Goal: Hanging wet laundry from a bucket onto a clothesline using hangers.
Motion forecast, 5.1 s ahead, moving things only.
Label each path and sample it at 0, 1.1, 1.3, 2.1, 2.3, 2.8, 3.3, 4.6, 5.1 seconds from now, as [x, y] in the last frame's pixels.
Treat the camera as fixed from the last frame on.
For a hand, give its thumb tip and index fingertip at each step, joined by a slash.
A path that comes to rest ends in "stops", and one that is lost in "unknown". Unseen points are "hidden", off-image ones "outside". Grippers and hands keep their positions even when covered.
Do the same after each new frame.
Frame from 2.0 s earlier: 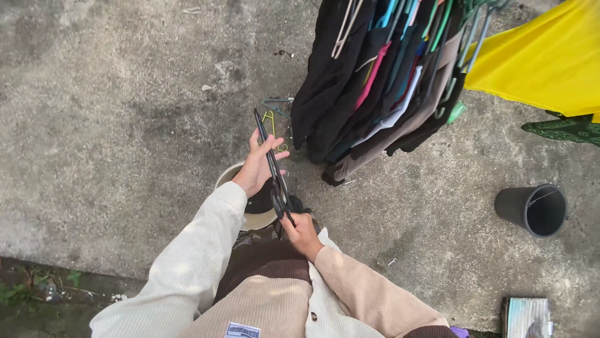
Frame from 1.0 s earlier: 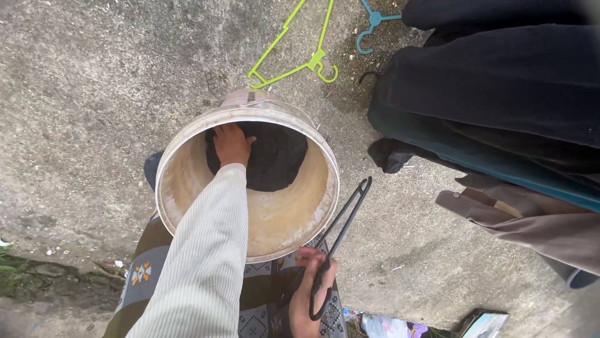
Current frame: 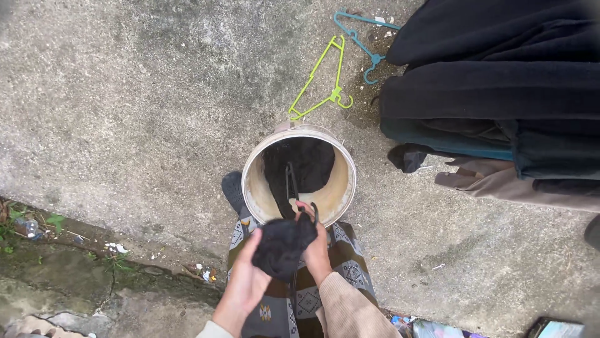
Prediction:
black plastic hanger: [296, 208] [324, 298] [341, 336] outside outside outside outside hidden outside
black garment: [283, 239] [289, 207] [302, 215] [347, 225] [346, 234] [368, 276] outside outside outside
left hand: [256, 231]/[277, 227] [281, 259]/[291, 256] [296, 324]/[297, 293] [335, 222]/[336, 212] [339, 233]/[364, 221] outside/[431, 337] outside outside outside
right hand: [297, 222]/[296, 211] [335, 253]/[334, 235] [337, 215]/[316, 218] outside outside outside outside unknown

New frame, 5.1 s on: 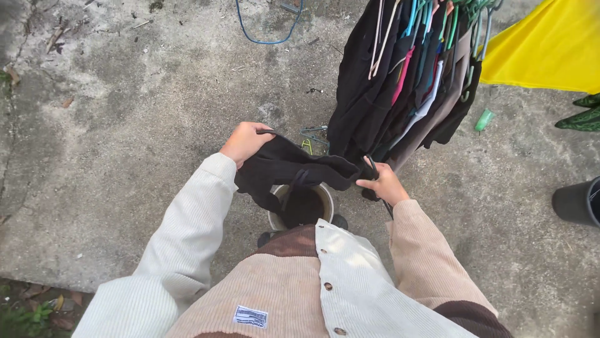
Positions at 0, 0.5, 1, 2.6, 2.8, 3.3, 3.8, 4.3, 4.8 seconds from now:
black plastic hanger: [377, 178] [387, 119] [321, 134] outside [353, 28] outside outside outside hidden
black garment: [291, 171] [308, 154] [309, 151] [349, 31] [330, 71] [352, 100] [369, 60] stops
pale pink and cream hanger: [382, 36] [382, 36] [382, 36] [382, 36] [382, 36] [382, 36] [382, 36] [382, 36] [392, 45]
left hand: [274, 136]/[275, 135] [302, 123]/[299, 119] [283, 103]/[286, 104] unknown
right hand: [363, 179]/[366, 163] [389, 138]/[385, 133] [317, 140]/[312, 137] [371, 28]/[379, 25] [343, 64]/[343, 70] [365, 28]/[361, 35] [396, 57]/[399, 46] [374, 64]/[390, 46] [387, 64]/[389, 57]

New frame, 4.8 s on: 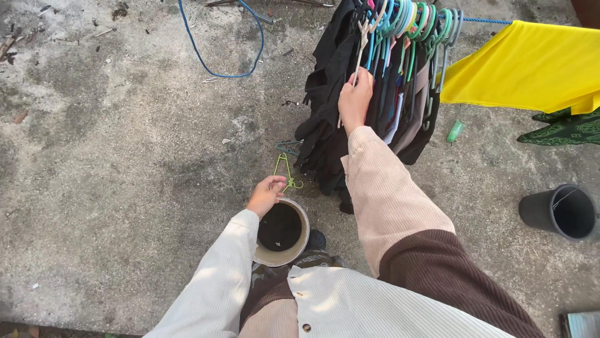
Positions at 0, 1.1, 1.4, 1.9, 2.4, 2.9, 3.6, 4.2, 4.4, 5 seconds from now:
pale pink and cream hanger: [358, 61] [287, 218] [297, 237] [281, 230] [283, 230] [286, 227] [313, 219] [269, 208] [247, 185] [277, 206]
black garment with gray ribbed band: [278, 227] [278, 227] [270, 225] [274, 234] [280, 245] [276, 236] [289, 245] [263, 234] [266, 223] [282, 234]
left hand: [282, 183]/[286, 179] [260, 241]/[258, 234] [269, 226]/[262, 217] [262, 251]/[263, 244] [250, 234]/[247, 238] [254, 235]/[246, 234] [252, 242]/[253, 236] [249, 230]/[251, 229] [256, 244]/[257, 239] [248, 222]/[250, 224]
right hand: [352, 85]/[353, 78] [291, 228]/[288, 230] [290, 234]/[286, 238] [275, 234]/[279, 234] [276, 242]/[284, 237] [278, 232]/[285, 236] [300, 225]/[308, 224] [269, 216]/[274, 215] [260, 196]/[262, 199] [275, 227]/[281, 221]

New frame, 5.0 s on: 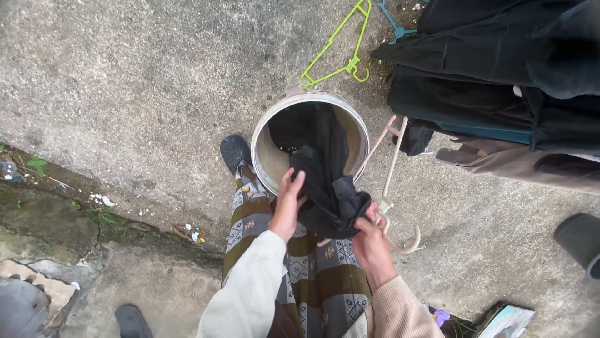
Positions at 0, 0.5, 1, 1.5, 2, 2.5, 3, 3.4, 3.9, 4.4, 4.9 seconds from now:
pale pink and cream hanger: [380, 192] [398, 205] [346, 190] [348, 188] [409, 195] [392, 214] [371, 195] [341, 176] [336, 169] [393, 220] [425, 220]
black garment with gray ribbed band: [326, 188] [330, 190] [311, 180] [298, 205] [312, 184] [342, 185] [294, 165] [279, 188] [309, 213] [322, 189] [335, 186]
left hand: [298, 177]/[293, 171] [287, 210]/[276, 196] [304, 194]/[308, 183] [281, 249]/[295, 243] [248, 230]/[254, 219] [323, 145]/[324, 141] [237, 165]/[259, 149] [264, 196]/[273, 185] [303, 247]/[317, 248] [280, 191]/[284, 181] [269, 162]/[277, 144]
right hand: [354, 220]/[371, 218] [364, 230]/[378, 215] [337, 238]/[340, 230] [327, 187]/[335, 186] [368, 231]/[391, 224] [357, 252]/[380, 248] [342, 216]/[358, 224] [322, 180]/[322, 190] [307, 179]/[309, 177] [341, 208]/[357, 214] [367, 233]/[390, 238]

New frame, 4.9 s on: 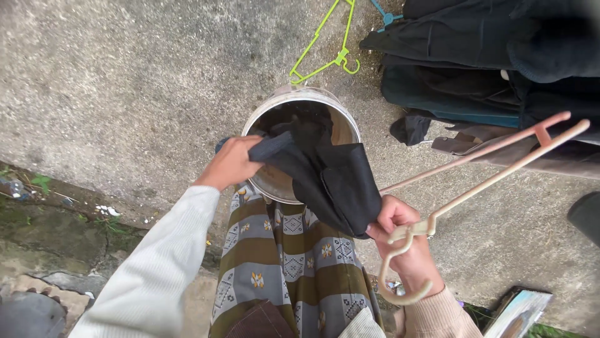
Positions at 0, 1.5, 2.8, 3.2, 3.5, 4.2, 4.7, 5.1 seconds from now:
black garment with gray ribbed band: [328, 180] outside hidden hidden hidden hidden outside outside
left hand: [261, 159]/[269, 141] outside unknown

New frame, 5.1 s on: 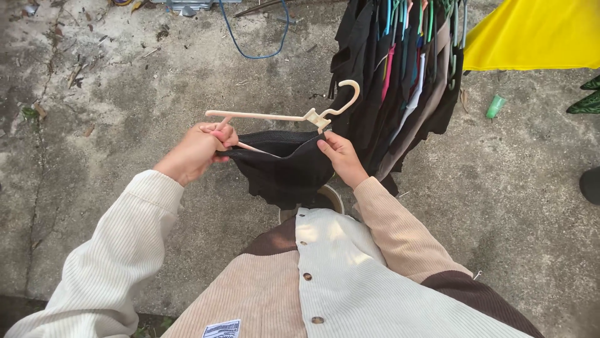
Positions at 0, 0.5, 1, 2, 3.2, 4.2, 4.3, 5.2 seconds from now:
pale pink and cream hanger: [298, 124] [303, 144] [302, 112] [265, 98] [309, 26] hidden hidden hidden
black garment with gray ribbed band: [286, 169] [293, 172] [294, 162] [284, 158] [308, 116] [330, 129] stops
white plastic bucket: [314, 203] [314, 203] [314, 203] [314, 203] [314, 203] [270, 195] [271, 196] [269, 187]
left hand: [229, 148]/[219, 144] [214, 159]/[215, 126] [240, 144]/[234, 122] [245, 102]/[240, 100] [266, 161]/[270, 160] [253, 213]/[241, 207] [251, 212]/[242, 203] [263, 203]/[266, 189]
right hand: [319, 143]/[313, 142] [326, 144]/[325, 146] [317, 119]/[313, 122] [339, 137]/[340, 122] [303, 67]/[311, 81] [290, 189]/[288, 183] [282, 203]/[279, 199] [284, 209]/[280, 209]

